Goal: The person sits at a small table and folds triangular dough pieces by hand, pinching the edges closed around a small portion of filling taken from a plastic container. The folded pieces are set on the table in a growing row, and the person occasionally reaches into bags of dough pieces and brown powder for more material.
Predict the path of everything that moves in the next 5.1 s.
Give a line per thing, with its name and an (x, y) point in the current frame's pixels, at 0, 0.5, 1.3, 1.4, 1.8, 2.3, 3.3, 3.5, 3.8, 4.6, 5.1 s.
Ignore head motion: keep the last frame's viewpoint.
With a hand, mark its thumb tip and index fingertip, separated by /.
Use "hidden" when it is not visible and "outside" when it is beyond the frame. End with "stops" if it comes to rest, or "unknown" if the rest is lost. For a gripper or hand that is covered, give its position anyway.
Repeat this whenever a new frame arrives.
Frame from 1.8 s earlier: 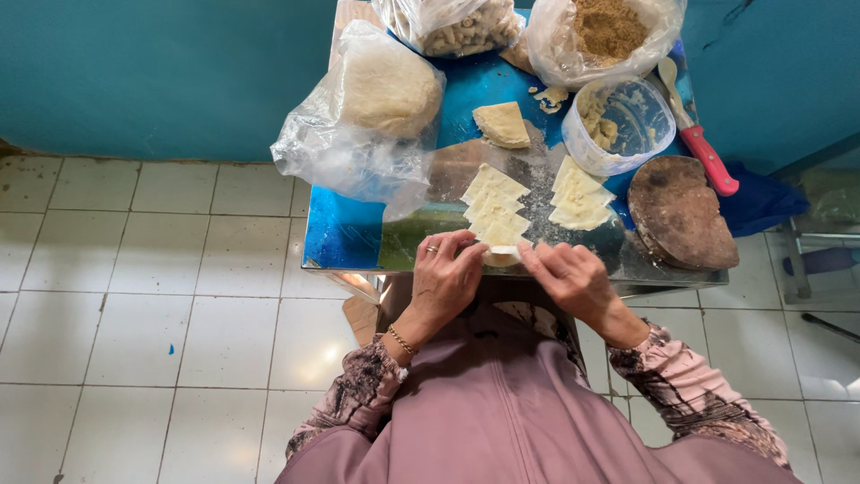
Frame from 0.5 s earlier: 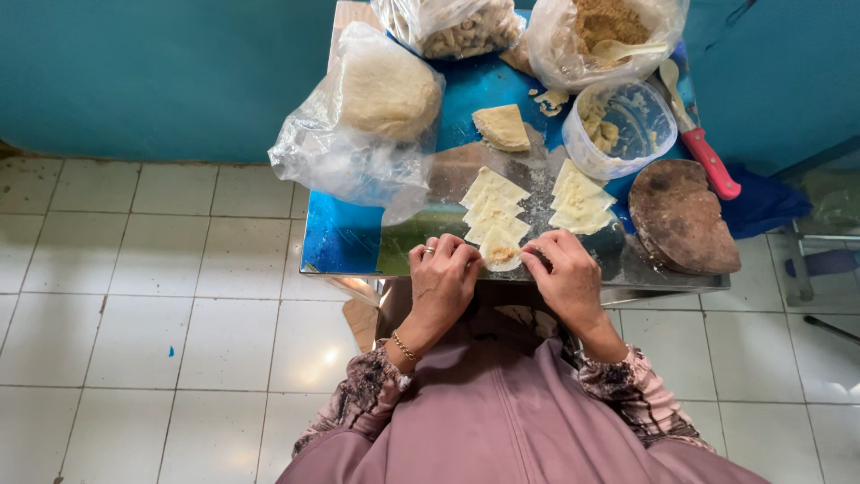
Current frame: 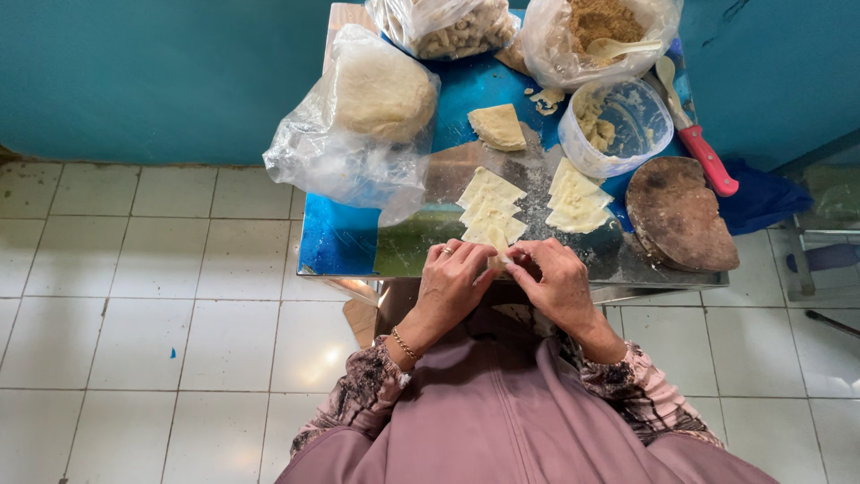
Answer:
triangular dough wrapper with filling: (499, 263) (491, 252) hidden hidden hidden (485, 234) (484, 240) (484, 244) (483, 248) (501, 262) (508, 265)
left hand: (493, 271)/(491, 257) (487, 259)/(485, 254) (486, 243)/(482, 243) (486, 238)/(482, 237) (485, 239)/(482, 238) (475, 228)/(475, 226) (472, 228)/(475, 226) (474, 229)/(476, 226) (475, 242)/(481, 235) (506, 281)/(502, 259) (506, 273)/(502, 246)
right hand: (509, 265)/(512, 250) (499, 255)/(504, 248) (498, 238)/(501, 229) (497, 241)/(501, 231) (494, 232)/(500, 227) (492, 237)/(497, 228) (491, 253)/(499, 243) (491, 256)/(495, 245) (500, 263)/(489, 249) (511, 274)/(511, 257) (520, 271)/(524, 259)

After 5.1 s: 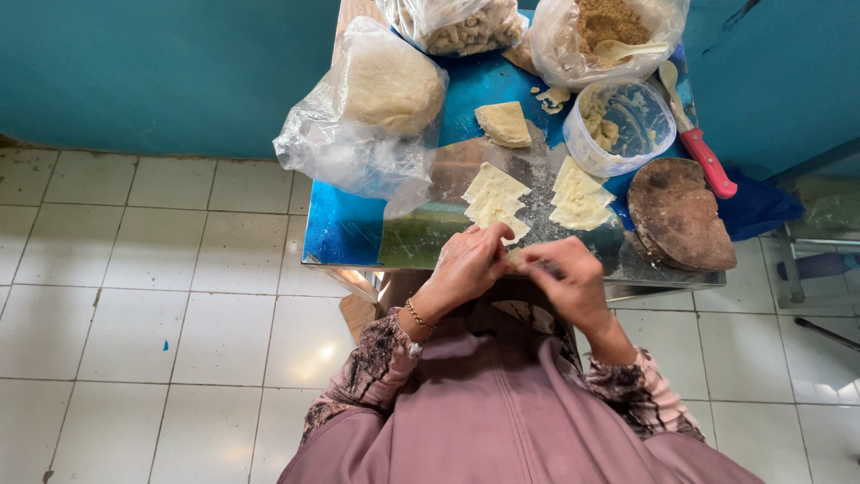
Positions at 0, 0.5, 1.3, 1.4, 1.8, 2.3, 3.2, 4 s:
small cream plastic spoon: (623, 50) (623, 50) (623, 50) (623, 50) (623, 50) (623, 50) (631, 34) (603, 111)
left hand: (511, 265)/(508, 238) (510, 264)/(507, 263) (505, 260)/(502, 257) (506, 264)/(503, 256) (503, 255)/(503, 249) (478, 207)/(473, 203) (506, 222)/(505, 197) (473, 235)/(471, 228)
right hand: (525, 263)/(530, 251) (524, 263)/(533, 258) (518, 261)/(520, 252) (517, 259)/(518, 251) (520, 255)/(522, 245) (622, 112)/(622, 104) (657, 36)/(649, 43) (621, 119)/(613, 126)

